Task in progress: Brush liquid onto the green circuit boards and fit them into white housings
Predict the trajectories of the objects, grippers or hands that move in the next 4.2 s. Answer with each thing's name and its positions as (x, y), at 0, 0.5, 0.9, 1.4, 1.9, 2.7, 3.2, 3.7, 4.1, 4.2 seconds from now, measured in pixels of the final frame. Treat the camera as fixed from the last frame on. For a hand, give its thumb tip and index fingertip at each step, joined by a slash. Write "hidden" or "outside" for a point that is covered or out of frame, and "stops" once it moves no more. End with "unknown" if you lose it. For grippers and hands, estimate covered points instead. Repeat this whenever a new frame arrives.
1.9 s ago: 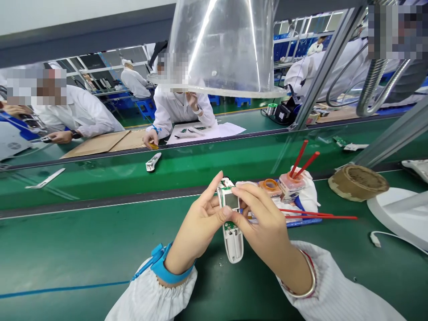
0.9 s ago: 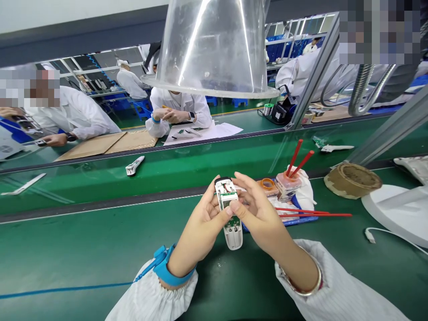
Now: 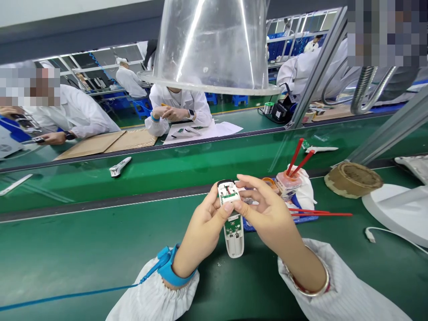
white housing with fitted circuit board: (231, 219) (221, 213) (221, 216) (213, 217) (205, 216) (215, 216) (216, 216) (215, 212) (219, 214) (221, 215)
left hand: (233, 201)/(236, 183) (219, 199)/(218, 181) (217, 193)/(218, 182) (215, 203)/(218, 184) (214, 212)/(210, 188) (214, 206)/(216, 185) (212, 205)/(216, 184) (228, 211)/(217, 181) (226, 199)/(220, 177) (225, 197)/(218, 175)
right hand: (236, 201)/(235, 179) (224, 221)/(224, 195) (226, 222)/(225, 199) (223, 227)/(218, 203) (221, 230)/(216, 208) (220, 228)/(219, 207) (219, 224)/(217, 203) (223, 217)/(219, 197) (220, 215)/(223, 195) (220, 214)/(222, 194)

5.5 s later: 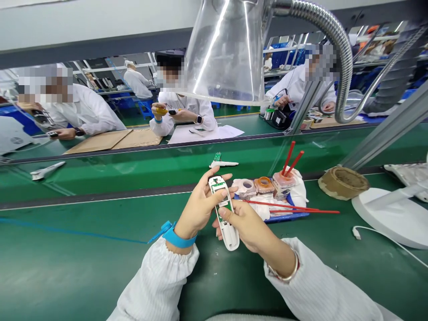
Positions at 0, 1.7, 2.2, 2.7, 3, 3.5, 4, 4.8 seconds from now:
white housing with fitted circuit board: (224, 213) (229, 153) stops
white plastic housing: (223, 164) hidden (176, 174) (173, 177) (182, 185) (201, 208) (201, 213) (194, 210)
green circuit board: (217, 157) hidden (185, 163) (184, 167) (200, 170) (228, 194) (230, 202) (221, 193)
red-handled brush: (274, 205) (274, 205) (281, 204) (276, 196) (279, 187) (333, 218) (325, 221) (322, 179)
right hand: (217, 206)/(219, 212) (260, 222)/(250, 219) (282, 207)/(276, 205) (280, 198)/(275, 198) (270, 190)/(268, 191) (294, 212)/(303, 214) (287, 212)/(286, 216) (286, 184)/(279, 187)

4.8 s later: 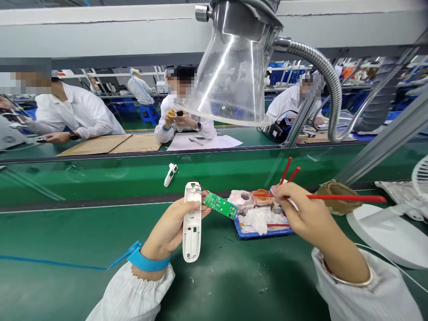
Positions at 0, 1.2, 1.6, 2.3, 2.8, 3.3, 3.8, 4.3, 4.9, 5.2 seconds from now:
white plastic housing: (192, 222) (195, 231) (193, 232) (193, 233) (193, 231) (198, 234) (203, 236) (203, 231) (207, 200) (211, 200)
green circuit board: (220, 205) (227, 216) (226, 219) (228, 220) (226, 215) (232, 219) (238, 232) (238, 236) (226, 217) (227, 216)
red-handled brush: (318, 197) (302, 227) (292, 224) (303, 224) (279, 214) (269, 221) stops
left hand: (202, 201)/(206, 194) (204, 214)/(197, 184) (202, 217)/(198, 184) (202, 218)/(198, 184) (203, 214)/(196, 183) (207, 219)/(200, 183) (214, 214)/(202, 186) (214, 211)/(206, 184) (202, 219)/(218, 198) (206, 216)/(222, 201)
right hand: (284, 199)/(278, 201) (292, 232)/(301, 233) (290, 228)/(293, 227) (295, 225)/(303, 225) (269, 207)/(278, 212) (256, 219)/(251, 217) (241, 221)/(226, 217) (243, 230)/(227, 218) (222, 228)/(224, 201) (225, 218)/(224, 199)

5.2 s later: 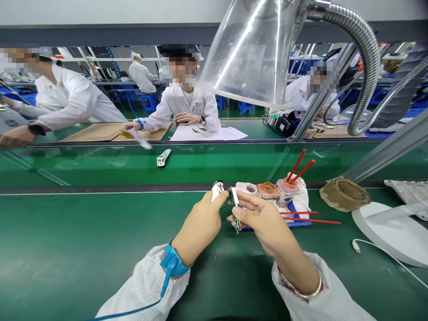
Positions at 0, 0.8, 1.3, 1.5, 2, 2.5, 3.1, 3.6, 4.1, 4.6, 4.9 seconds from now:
white plastic housing: (217, 191) (218, 193) (216, 219) (217, 220) (218, 227) (220, 232) (222, 236) (219, 233) (220, 233) (218, 232) (215, 231)
green circuit board: (235, 207) (227, 209) (228, 208) (229, 210) (232, 215) (243, 216) (243, 213) (252, 211) (253, 204) (242, 211) (230, 220)
left hand: (212, 207)/(228, 192) (225, 202)/(234, 198) (222, 203)/(232, 209) (223, 204)/(233, 209) (226, 211)/(240, 205) (226, 230)/(243, 199) (236, 223)/(240, 195) (233, 212)/(235, 187) (237, 219)/(236, 187) (230, 212)/(236, 186) (226, 209)/(240, 203)
right hand: (233, 208)/(231, 190) (220, 217)/(229, 194) (227, 213)/(228, 191) (229, 214)/(229, 192) (232, 219)/(233, 194) (243, 216)/(238, 192) (243, 212)/(242, 190) (250, 207)/(242, 188) (251, 200)/(244, 186) (244, 210)/(242, 190) (234, 222)/(234, 197)

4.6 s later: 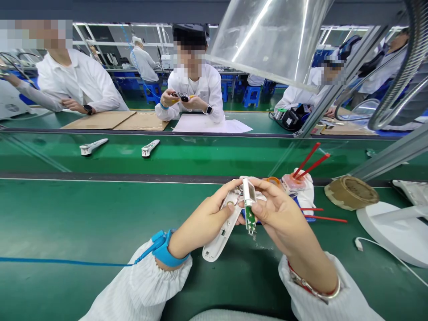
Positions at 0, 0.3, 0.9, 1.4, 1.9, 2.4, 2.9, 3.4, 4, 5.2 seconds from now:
white plastic housing: (223, 224) (219, 224) (219, 221) (223, 224) (226, 218) (226, 217) (225, 213) (225, 216) (225, 213) (202, 180)
green circuit board: (249, 204) (235, 213) (231, 211) (231, 204) (230, 205) (228, 206) (224, 201) (223, 201) (225, 198) (199, 174)
left hand: (235, 205)/(242, 179) (231, 201)/(246, 196) (230, 204)/(241, 206) (234, 196)/(231, 175) (239, 197)/(233, 175) (236, 197)/(227, 173) (231, 191)/(221, 172) (230, 191)/(216, 171) (236, 193)/(230, 180) (215, 164)/(213, 161)
right hand: (251, 203)/(249, 182) (239, 214)/(240, 189) (241, 209)/(235, 192) (245, 202)/(237, 184) (246, 204)/(235, 185) (243, 205)/(240, 185) (227, 205)/(222, 193) (224, 207)/(218, 197) (224, 203)/(213, 200) (256, 233)/(242, 215)

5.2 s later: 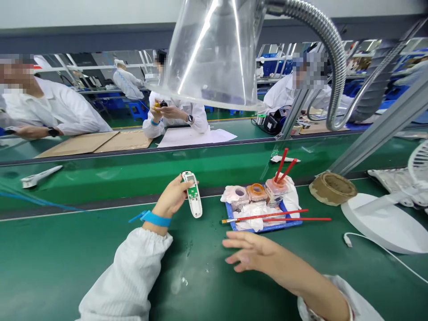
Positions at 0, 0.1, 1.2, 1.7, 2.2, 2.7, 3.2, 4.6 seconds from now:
white plastic housing: (193, 194) (188, 183) (158, 170) stops
green circuit board: (191, 187) (188, 178) hidden (161, 168) stops
white plastic housing: (286, 160) (286, 160) (286, 160) (288, 153) (260, 169) (195, 208) (169, 320) outside
green circuit board: (276, 154) (276, 154) (276, 154) (279, 146) (257, 159) (212, 187) (211, 281) (216, 297)
red-handled brush: (265, 216) (265, 216) (261, 213) (292, 226) (328, 258) (339, 254) (327, 300) (327, 293)
left hand: (197, 179)/(195, 176) (197, 168)/(196, 167) (244, 153)/(242, 152) (258, 156)/(257, 158) unknown
right hand: (238, 251)/(227, 232) (256, 252)/(242, 241) (270, 221)/(261, 220) (278, 224)/(264, 219) (288, 246)/(283, 247) (300, 239)/(319, 241) (278, 272)/(303, 287) (311, 285)/(330, 302)

